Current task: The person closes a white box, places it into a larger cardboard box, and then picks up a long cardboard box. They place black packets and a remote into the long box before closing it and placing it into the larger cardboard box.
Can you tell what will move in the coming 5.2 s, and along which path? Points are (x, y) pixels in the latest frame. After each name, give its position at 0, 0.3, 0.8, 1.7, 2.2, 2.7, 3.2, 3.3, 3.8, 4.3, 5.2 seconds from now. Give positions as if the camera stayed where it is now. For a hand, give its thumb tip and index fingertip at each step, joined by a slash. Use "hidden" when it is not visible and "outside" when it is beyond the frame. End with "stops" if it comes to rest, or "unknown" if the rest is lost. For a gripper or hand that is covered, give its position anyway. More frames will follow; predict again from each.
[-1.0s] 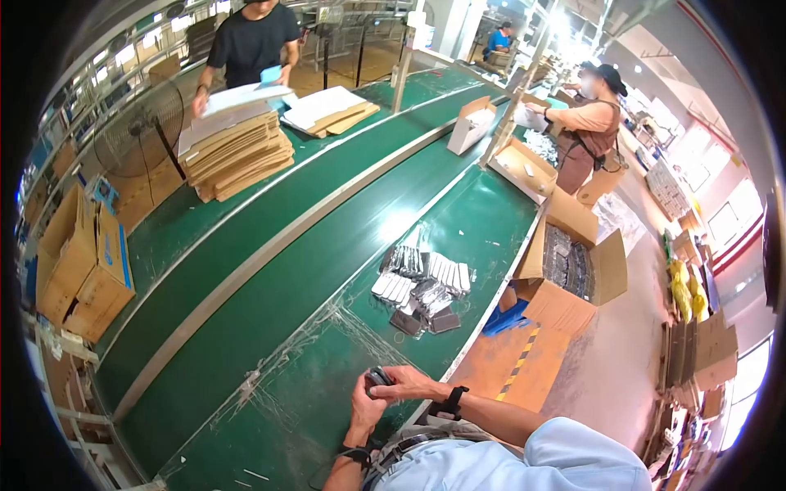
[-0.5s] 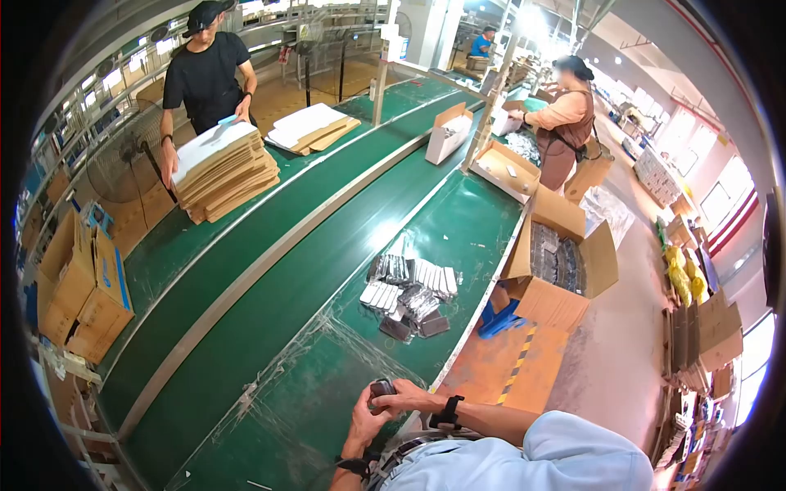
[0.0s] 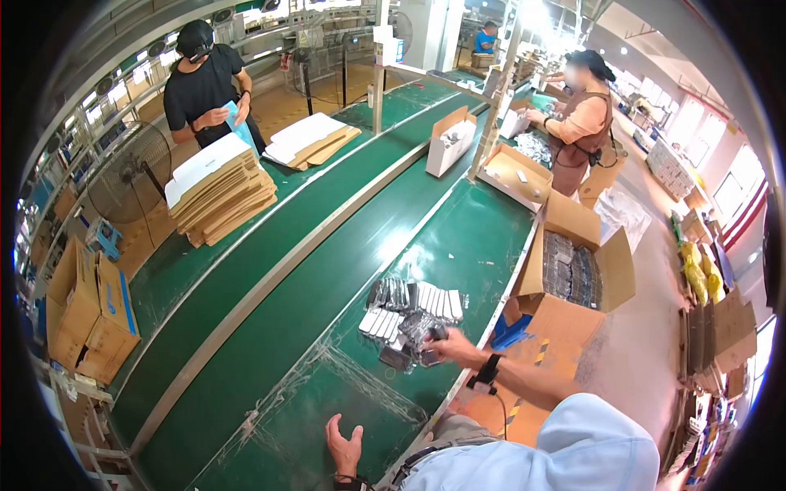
long white cardboard box: (451, 142) (451, 142) (441, 137) (307, 287) (281, 439) (287, 468) (290, 465) stops
stack of black packeted remotes: (437, 334) (477, 221) (438, 150) (316, 334) (308, 462) (298, 452) (273, 478) (276, 471) (307, 433) (310, 440) (314, 446)
left hand: (360, 430)/(338, 415) (383, 417)/(351, 398) (380, 409)/(355, 390) (338, 386)/(293, 372) outside/(257, 477) outside outside outside outside outside/(347, 487) outside
right hand: (427, 344)/(427, 340) (473, 230)/(470, 226) (432, 156)/(437, 149) (312, 351)/(314, 349) (313, 477)/(302, 461) (301, 467)/(296, 450) (267, 487)/(265, 472) (271, 480)/(269, 465) (305, 444)/(309, 431) (298, 442)/(307, 436) (303, 447)/(311, 440)

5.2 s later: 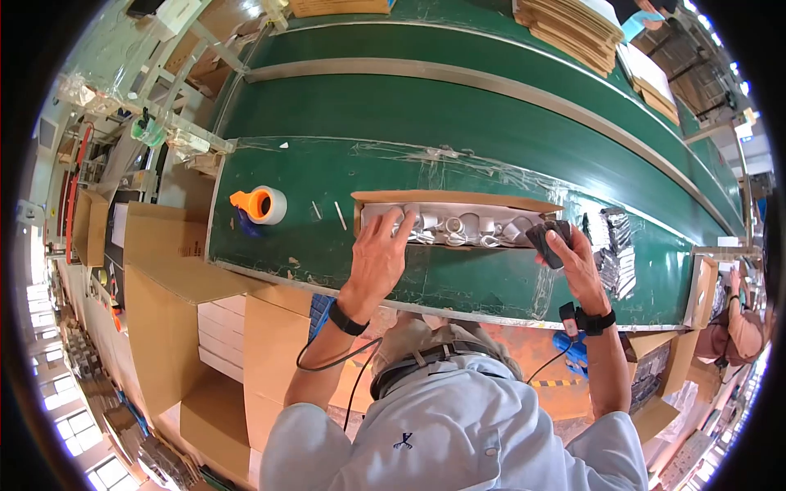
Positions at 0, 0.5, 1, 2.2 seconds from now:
stack of black packeted remotes: (550, 242) (567, 263) (544, 280) (406, 272)
left hand: (400, 238)/(410, 217) (403, 235)/(418, 215) (513, 287)/(511, 259) (407, 252)/(420, 253)
right hand: (551, 233)/(543, 234) (567, 257)/(559, 259) (535, 288)/(536, 272) (515, 235)/(521, 210)

